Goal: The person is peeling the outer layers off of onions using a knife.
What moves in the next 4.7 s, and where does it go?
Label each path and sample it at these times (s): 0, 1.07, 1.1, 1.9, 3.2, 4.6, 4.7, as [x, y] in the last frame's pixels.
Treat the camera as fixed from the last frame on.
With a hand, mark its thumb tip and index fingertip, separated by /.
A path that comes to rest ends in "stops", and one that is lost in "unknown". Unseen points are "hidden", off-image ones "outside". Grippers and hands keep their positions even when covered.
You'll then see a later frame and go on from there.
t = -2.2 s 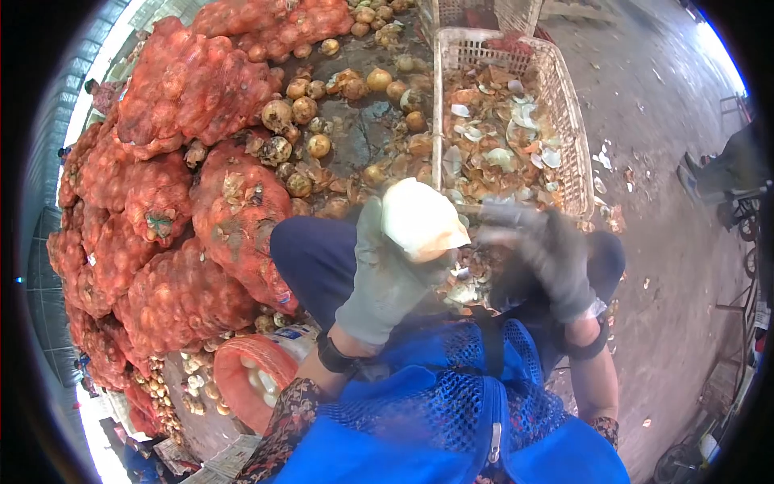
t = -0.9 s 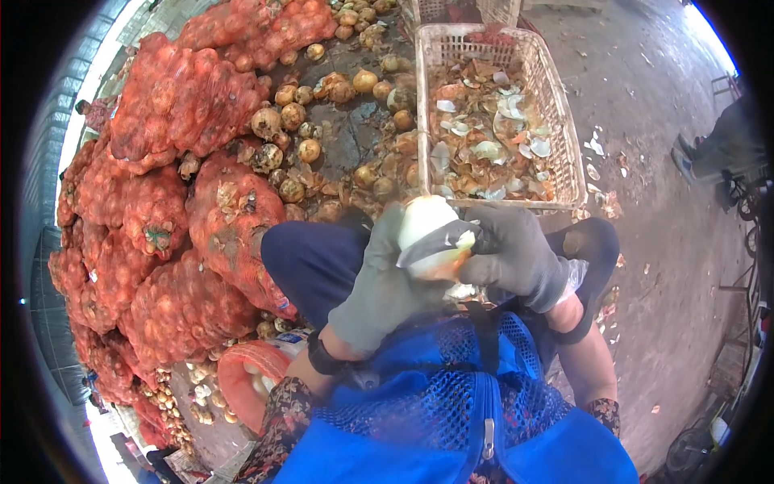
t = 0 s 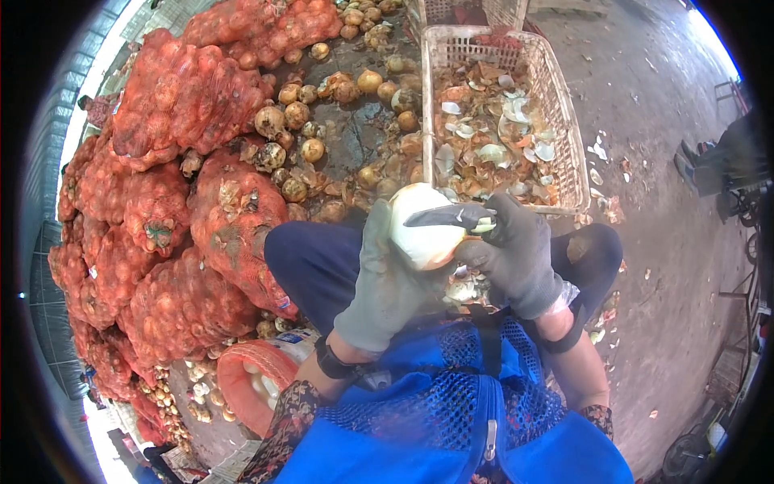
peeled white onion: [424, 225] [420, 233] [416, 227] [383, 218] [437, 249] [440, 248] [443, 256]
curved peeling knife: [457, 218] [480, 213] [480, 213] [516, 205] [461, 222] [478, 216] [480, 220]
left hand: [358, 199]/[439, 192] [431, 261]/[408, 180] [415, 248]/[407, 181] [323, 209]/[393, 191] [416, 234]/[453, 219] [462, 286]/[435, 198] [464, 293]/[444, 207]
right hand: [446, 253]/[482, 227] [457, 255]/[448, 250] [457, 254]/[448, 250] [498, 220]/[503, 206] [466, 254]/[464, 219] [467, 266]/[450, 226] [469, 270]/[449, 228]

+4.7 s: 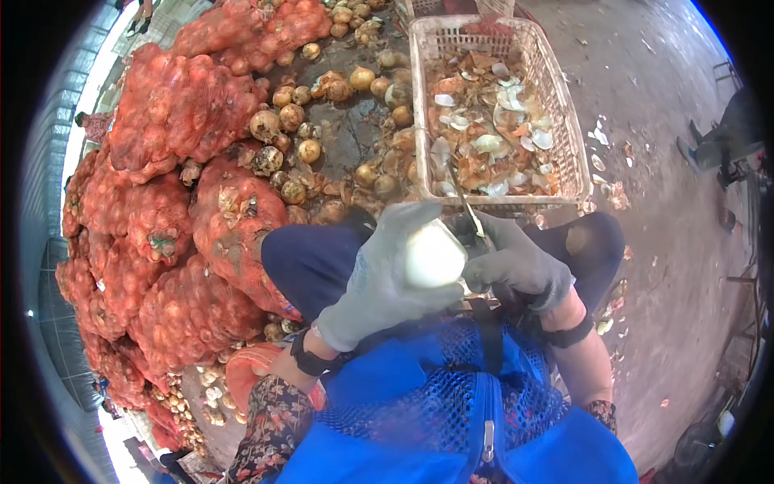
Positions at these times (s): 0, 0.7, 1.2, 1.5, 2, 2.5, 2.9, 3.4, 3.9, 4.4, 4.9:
peeled white onion: [433, 254] [392, 232] [419, 238] [422, 261] [400, 244] [389, 241] [320, 261] [213, 407] hidden hidden hidden
curved peeling knife: [472, 215] [454, 215] [464, 212] [457, 233] [459, 222] [462, 187] [451, 190] [490, 147] [510, 140] [499, 139] [503, 153]
left hand: [457, 292]/[432, 204] [404, 245]/[372, 197] [424, 267]/[390, 191] [452, 294]/[392, 203] [404, 251]/[385, 203] [342, 234]/[385, 206] [269, 271]/[312, 240] [216, 396]/[202, 403] [211, 142]/[173, 124] [353, 180]/[341, 174] [363, 100]/[353, 86]
right hand: [461, 267]/[441, 225] [456, 258]/[443, 209] [442, 254]/[437, 216] [446, 281]/[433, 229] [451, 266]/[439, 220] [446, 219]/[461, 180] [442, 207]/[438, 202] [498, 152]/[490, 154] [500, 154]/[509, 143] [487, 167]/[498, 162] [487, 189]/[494, 180]

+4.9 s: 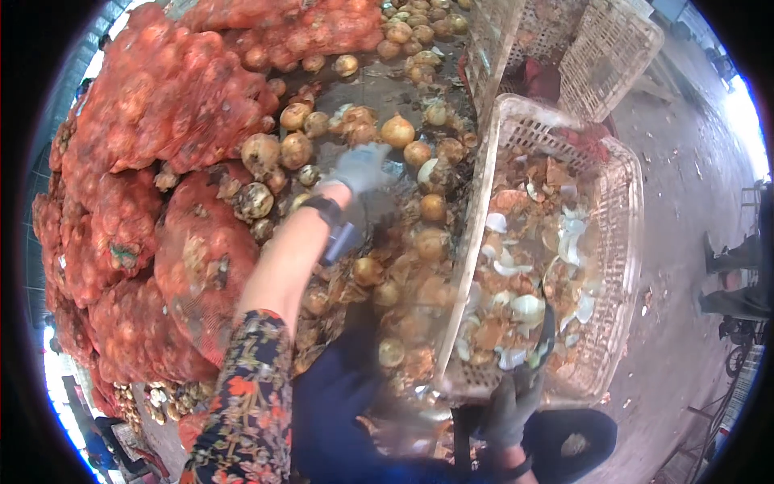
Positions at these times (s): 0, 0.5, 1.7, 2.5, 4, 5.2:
curved peeling knife: [543, 339] [549, 366] [558, 380] [512, 336] [580, 360] outside
large golden onion: [398, 132] [398, 132] [450, 114] [320, 182] [508, 392] [446, 394]
left hand: [394, 179]/[387, 149] [398, 128]/[385, 106] [458, 125]/[440, 101] [323, 186]/[325, 157] [535, 383]/[555, 357] [380, 365]/[463, 365]
right hand: [509, 378]/[520, 366] [505, 402]/[517, 392] [491, 404]/[503, 392] [495, 354]/[506, 345] [581, 398]/[565, 374] outside

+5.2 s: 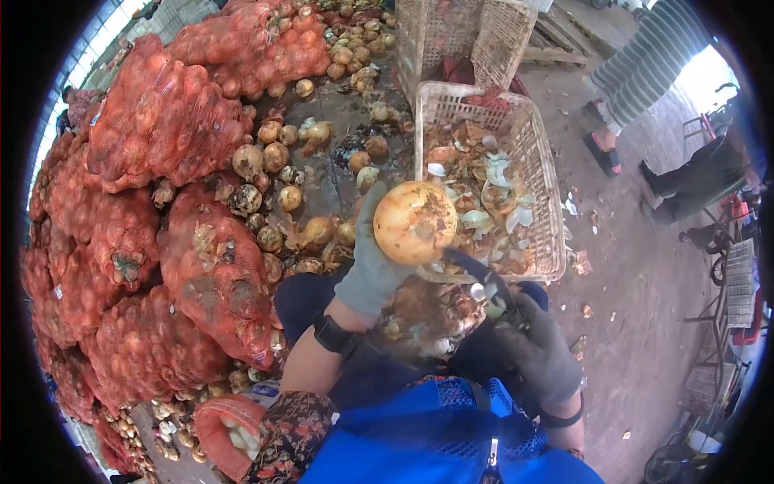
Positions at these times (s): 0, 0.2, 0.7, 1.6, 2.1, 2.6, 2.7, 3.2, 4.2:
curved peeling knife: [487, 286] [495, 277] [490, 292] [516, 311] [504, 312] [523, 305] [490, 329] [549, 222] [498, 275]
large golden onion: [415, 223] [417, 229] [419, 247] [471, 253] [469, 259] [447, 308] [431, 322] [375, 314] [427, 280]
left hand: [369, 192]/[414, 182] [375, 192]/[424, 187] [443, 263]/[434, 214] [416, 222]/[466, 208] [448, 257]/[455, 219] [442, 326]/[411, 273] [423, 339]/[398, 287] [337, 302]/[385, 291] [425, 284]/[425, 264]
right hand: [499, 319]/[501, 300] [500, 319]/[500, 300] [489, 334]/[491, 320] [507, 344]/[497, 348] [491, 336]/[493, 323] [482, 359]/[503, 317] [465, 368]/[484, 330] [524, 252]/[523, 232] [510, 284]/[489, 283]

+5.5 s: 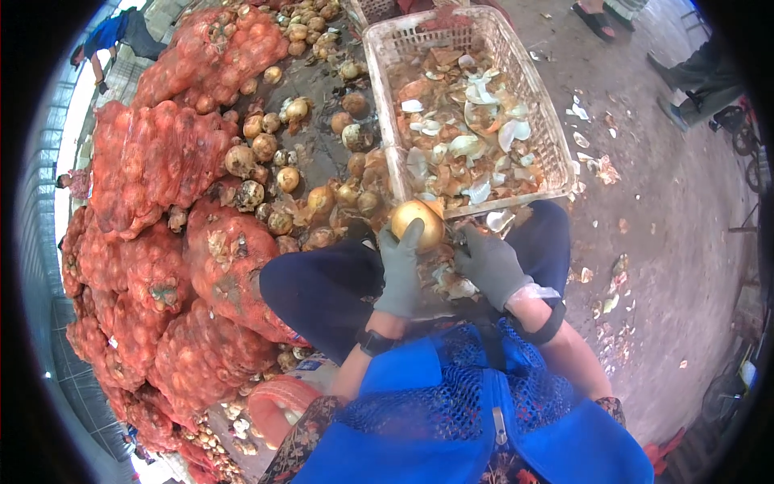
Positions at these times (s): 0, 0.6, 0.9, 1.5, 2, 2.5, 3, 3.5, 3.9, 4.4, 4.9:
curved peeling knife: [455, 237] [467, 242] [477, 197] [492, 206] [484, 88] [483, 141] [465, 286] [452, 270] [450, 282] [450, 287] [454, 291]
large golden onion: [416, 225] [409, 224] [396, 233] [432, 261] [367, 259] [385, 264] [350, 287] [364, 270] [361, 292] [426, 337] [440, 344]
left hand: [414, 221]/[404, 218] [389, 217]/[398, 211] [349, 231]/[406, 214] [449, 285]/[380, 223] [314, 272]/[353, 227] [335, 289]/[365, 230] [377, 319]/[306, 255] [384, 302]/[305, 249] [291, 323]/[326, 252] [385, 362]/[417, 287] [398, 355]/[438, 296]
right hand: [460, 255]/[468, 238] [463, 264]/[473, 247] [466, 211]/[454, 220] [471, 229]/[469, 237] [479, 158]/[480, 144] [487, 169]/[503, 149] [492, 337]/[485, 304] [450, 329]/[456, 299] [478, 336]/[468, 308] [473, 329]/[479, 285] [467, 329]/[476, 293]

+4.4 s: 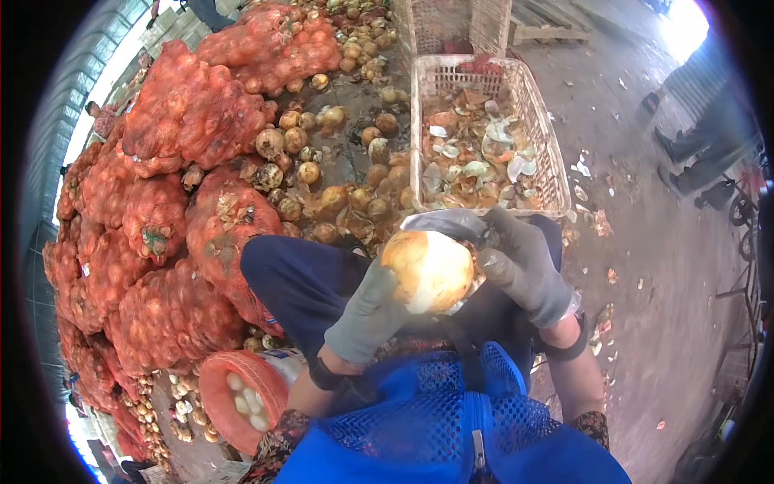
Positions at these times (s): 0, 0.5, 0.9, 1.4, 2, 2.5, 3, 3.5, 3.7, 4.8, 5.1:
curved peeling knife: [457, 224] [458, 243] [447, 243] [455, 335] [422, 207] [454, 248] [460, 231] [447, 235] [434, 267] [427, 238] [422, 228]
large golden onion: [427, 270] [439, 283] [433, 281] [384, 253] [401, 254] [405, 265] [418, 244] [410, 249] [401, 260] [388, 265] [385, 265]
left hand: [386, 272]/[425, 232] [400, 271]/[442, 245] [399, 268]/[444, 248] [324, 240]/[390, 225] [334, 241]/[399, 221] [420, 285]/[425, 252] [414, 248]/[429, 214] [385, 254]/[413, 220] [360, 256]/[403, 225] [339, 277]/[382, 234] [336, 279]/[378, 233]
right hand: [476, 257]/[481, 238] [466, 275]/[476, 256] [460, 272]/[477, 261] [460, 339]/[483, 294] [434, 252]/[447, 216] [445, 271]/[444, 235] [459, 249]/[467, 225] [456, 251]/[466, 239] [437, 277]/[461, 250] [431, 281]/[441, 256] [428, 272]/[434, 247]

